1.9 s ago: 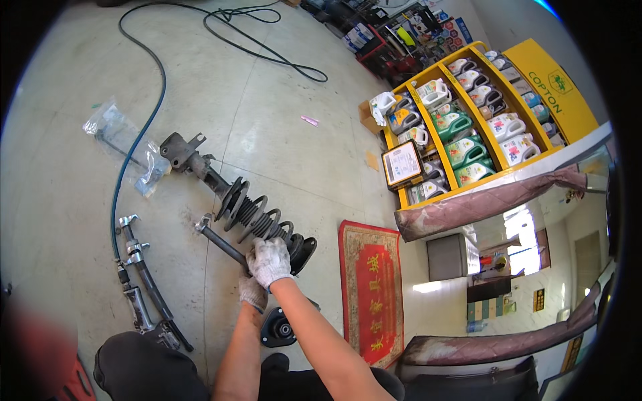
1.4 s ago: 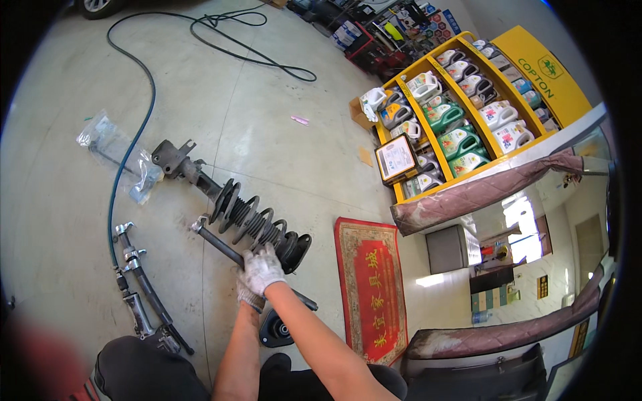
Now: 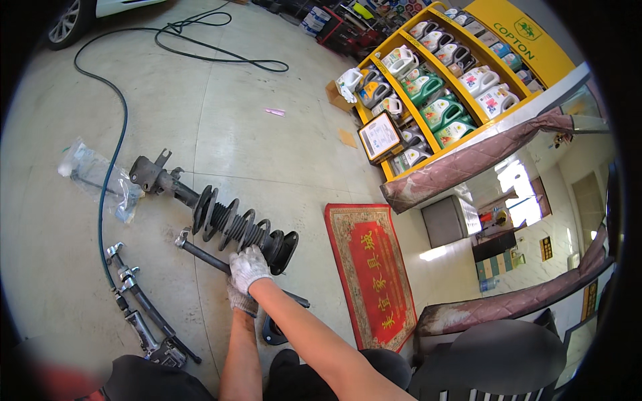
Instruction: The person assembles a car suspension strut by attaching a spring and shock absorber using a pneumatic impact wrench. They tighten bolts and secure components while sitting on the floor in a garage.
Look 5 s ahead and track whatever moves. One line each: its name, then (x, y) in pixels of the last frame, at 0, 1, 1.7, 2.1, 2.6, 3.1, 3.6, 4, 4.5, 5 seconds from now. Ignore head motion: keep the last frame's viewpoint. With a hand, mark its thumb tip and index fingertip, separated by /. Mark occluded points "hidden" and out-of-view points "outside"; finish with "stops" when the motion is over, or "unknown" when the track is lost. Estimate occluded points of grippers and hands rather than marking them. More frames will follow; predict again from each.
black spring compressor with silver hooks: (234, 272) (229, 270) (236, 265) (249, 234) (257, 214) (257, 222) (246, 229) (243, 230) (246, 246) (246, 246)
left hand: (231, 271)/(238, 263) (229, 273)/(239, 262) (248, 259)/(238, 255) (273, 248)/(245, 238) (257, 243)/(240, 233) (238, 239)/(225, 227) (206, 193)/(209, 178) (207, 193)/(205, 178) (195, 198)/(199, 179) (192, 194)/(195, 176)
right hand: (235, 269)/(237, 264) (233, 270)/(233, 265) (275, 293)/(282, 275) (285, 262)/(292, 251) (277, 251)/(290, 246) (274, 258)/(285, 260) (264, 264)/(278, 261) (281, 279)/(290, 263) (312, 306)/(300, 310) (313, 299)/(298, 308)

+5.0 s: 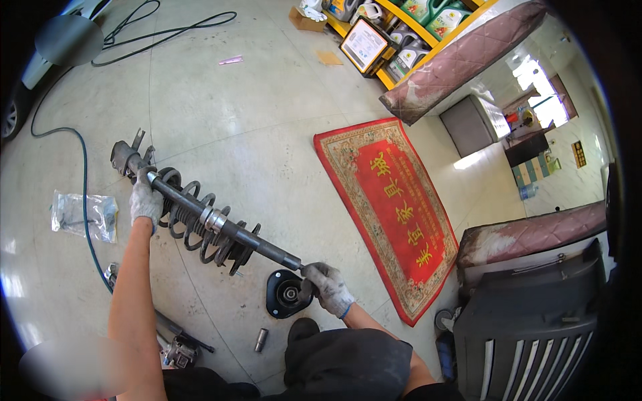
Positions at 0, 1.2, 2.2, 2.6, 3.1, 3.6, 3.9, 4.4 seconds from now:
black spring compressor with silver hooks: (219, 223) (224, 223) (222, 208) (228, 210) (225, 217) (230, 212) (233, 208) (229, 212)
red and grey pneumatic impact wrench: (179, 352) (179, 352) (191, 357) (179, 381) (213, 349) (317, 312) (347, 300) (340, 295)
long dark blue air hose: (85, 175) (85, 175) (85, 175) (97, 185) (106, 203) (119, 216) (133, 214) (153, 235)
black triangular strut top mount: (288, 294) (288, 294) (288, 294) (288, 294) (288, 294) (288, 294) (310, 284) (283, 293)
left hand: (154, 188)/(151, 170) (158, 187)/(159, 172) (177, 181)/(171, 171) (163, 173)/(168, 167) (157, 191)/(161, 173) (163, 178)/(165, 168) (167, 178)/(170, 167) (161, 181)/(164, 167)
right hand: (312, 263)/(301, 274) (246, 340)/(243, 333) (183, 351)/(179, 352) (204, 360)/(195, 358) (222, 378)/(216, 373) (317, 323)/(313, 331) (359, 304)/(355, 320) (340, 316)/(358, 311)

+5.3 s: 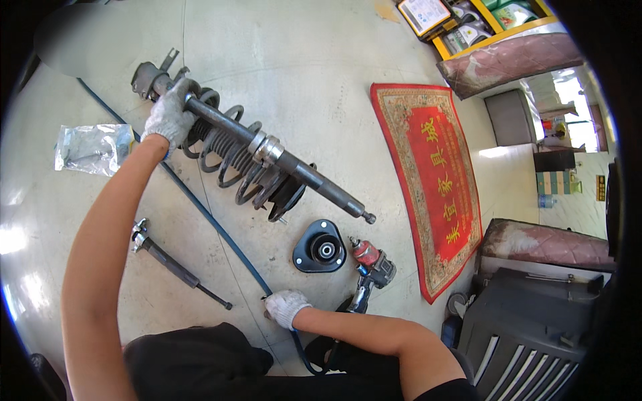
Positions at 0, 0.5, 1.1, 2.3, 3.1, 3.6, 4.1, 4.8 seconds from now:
black spring compressor with silver hooks: (271, 152) (268, 154) (285, 138) (297, 149) (280, 146) (269, 151) (263, 150) (255, 152)
left hand: (190, 108)/(194, 90) (184, 113)/(190, 92) (207, 100)/(213, 89) (219, 82)/(224, 93) (124, 336)/(119, 335) (196, 384)/(190, 386) (177, 336)/(173, 330) (193, 139)/(185, 114)
right hand: (272, 312)/(275, 309) (341, 259)/(351, 252) (249, 292)/(257, 281) (240, 265)/(247, 247) (289, 167)/(300, 144) (277, 169)/(285, 146) (284, 170)/(286, 158) (278, 179)/(275, 162)

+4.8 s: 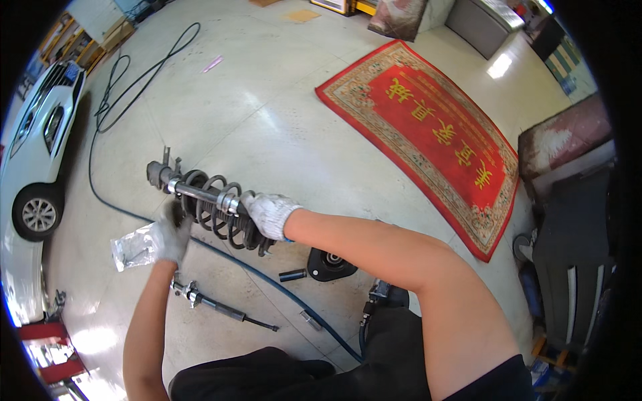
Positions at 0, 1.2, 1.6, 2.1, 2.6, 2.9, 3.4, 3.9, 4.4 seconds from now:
black spring compressor with silver hooks: (231, 205) (245, 211) (242, 214) (239, 215) (234, 218) (226, 220) (231, 221) (231, 220) (226, 220)
red and grey pneumatic impact wrench: (380, 291) (380, 291) (380, 291) (380, 291) (380, 291) (393, 239) (400, 241) (400, 234) (420, 235)
long black deep socket: (292, 275) (300, 281) (367, 222) (350, 224) (341, 223) stops
left hand: (190, 215)/(179, 202) (182, 205)/(175, 189) (181, 206)/(175, 188) (176, 205)/(173, 187) (174, 208)/(167, 187) (172, 207)/(168, 187) (169, 192)/(175, 187) (177, 211)/(169, 186) (173, 206)/(168, 186)
right hand: (256, 215)/(251, 204) (303, 284)/(306, 275) (384, 220)/(375, 218) (364, 213)/(360, 227) (413, 261)/(409, 260) (406, 262)/(402, 262) (411, 262)/(402, 268) (380, 255)/(376, 259) (389, 269)/(384, 270)

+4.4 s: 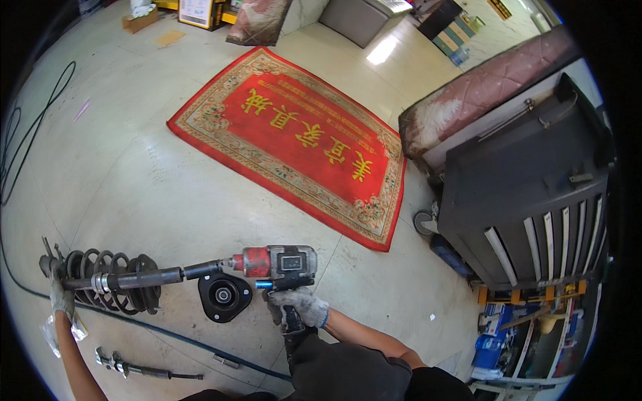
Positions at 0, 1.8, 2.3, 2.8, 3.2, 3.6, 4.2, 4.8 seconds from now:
black spring compressor with silver hooks: (117, 282) (107, 286) (99, 291) (96, 290) (107, 286) (117, 259) (125, 216) (125, 208)
suspension strut with coil spring: (92, 278) (92, 278) (92, 278) (92, 278) (92, 278) (92, 268) (93, 251) (94, 246)
red and grey pneumatic impact wrench: (282, 267) (294, 270) (285, 273) (265, 270) (254, 274) (280, 274) (316, 267) (310, 269)
long dark blue air hose: (88, 308) (88, 308) (88, 308) (88, 308) (88, 308) (76, 307) (96, 310) (66, 332)
long black deep socket: (203, 270) (197, 278) (188, 283) (178, 283) (188, 281) (210, 254) (207, 214) (199, 206)
left hand: (69, 282)/(59, 262) (64, 277)/(57, 262) (64, 285)/(52, 265) (63, 280)/(55, 268) (71, 285)/(59, 263) (73, 264)/(70, 248) (75, 213)/(75, 205) (81, 204)/(78, 196)
right hand: (272, 298)/(268, 299) (272, 313)/(260, 314) (268, 319)/(260, 320) (258, 317)/(246, 316) (265, 313)/(247, 312) (298, 291)/(283, 290) (315, 279)/(315, 282) (311, 275)/(314, 281)

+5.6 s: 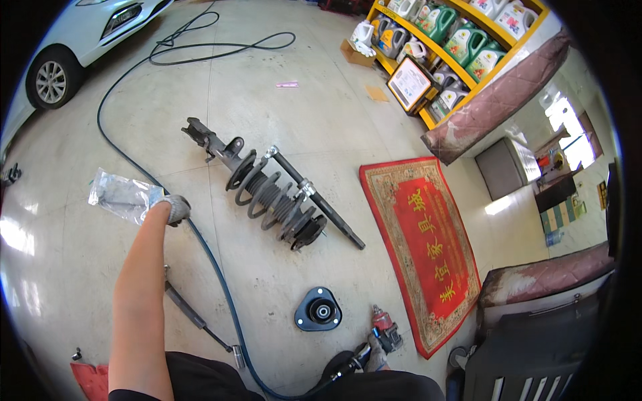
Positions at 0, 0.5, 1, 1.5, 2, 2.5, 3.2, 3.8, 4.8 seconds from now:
black spring compressor with silver hooks: (180, 302) (186, 307) (181, 313) (308, 313) (350, 305) (336, 295) (273, 264) (290, 261) (293, 272)
red and grey pneumatic impact wrench: (384, 332) (383, 320) (386, 315) stops
left hand: (188, 214)/(188, 215) (165, 281)/(149, 279) (161, 284)/(158, 279) (252, 231)/(247, 236) (231, 230)/(261, 238) (192, 226)/(191, 225) (239, 212)/(236, 199) (252, 221)/(256, 226) (260, 234)/(275, 241)
right hand: (370, 334)/(367, 340) (364, 328)/(368, 336) (317, 327)/(326, 317) (260, 338)/(272, 318) (274, 319)/(284, 315) (319, 326)/(321, 320) (302, 309)/(306, 302) (320, 294)/(323, 288) (306, 305)/(313, 299)

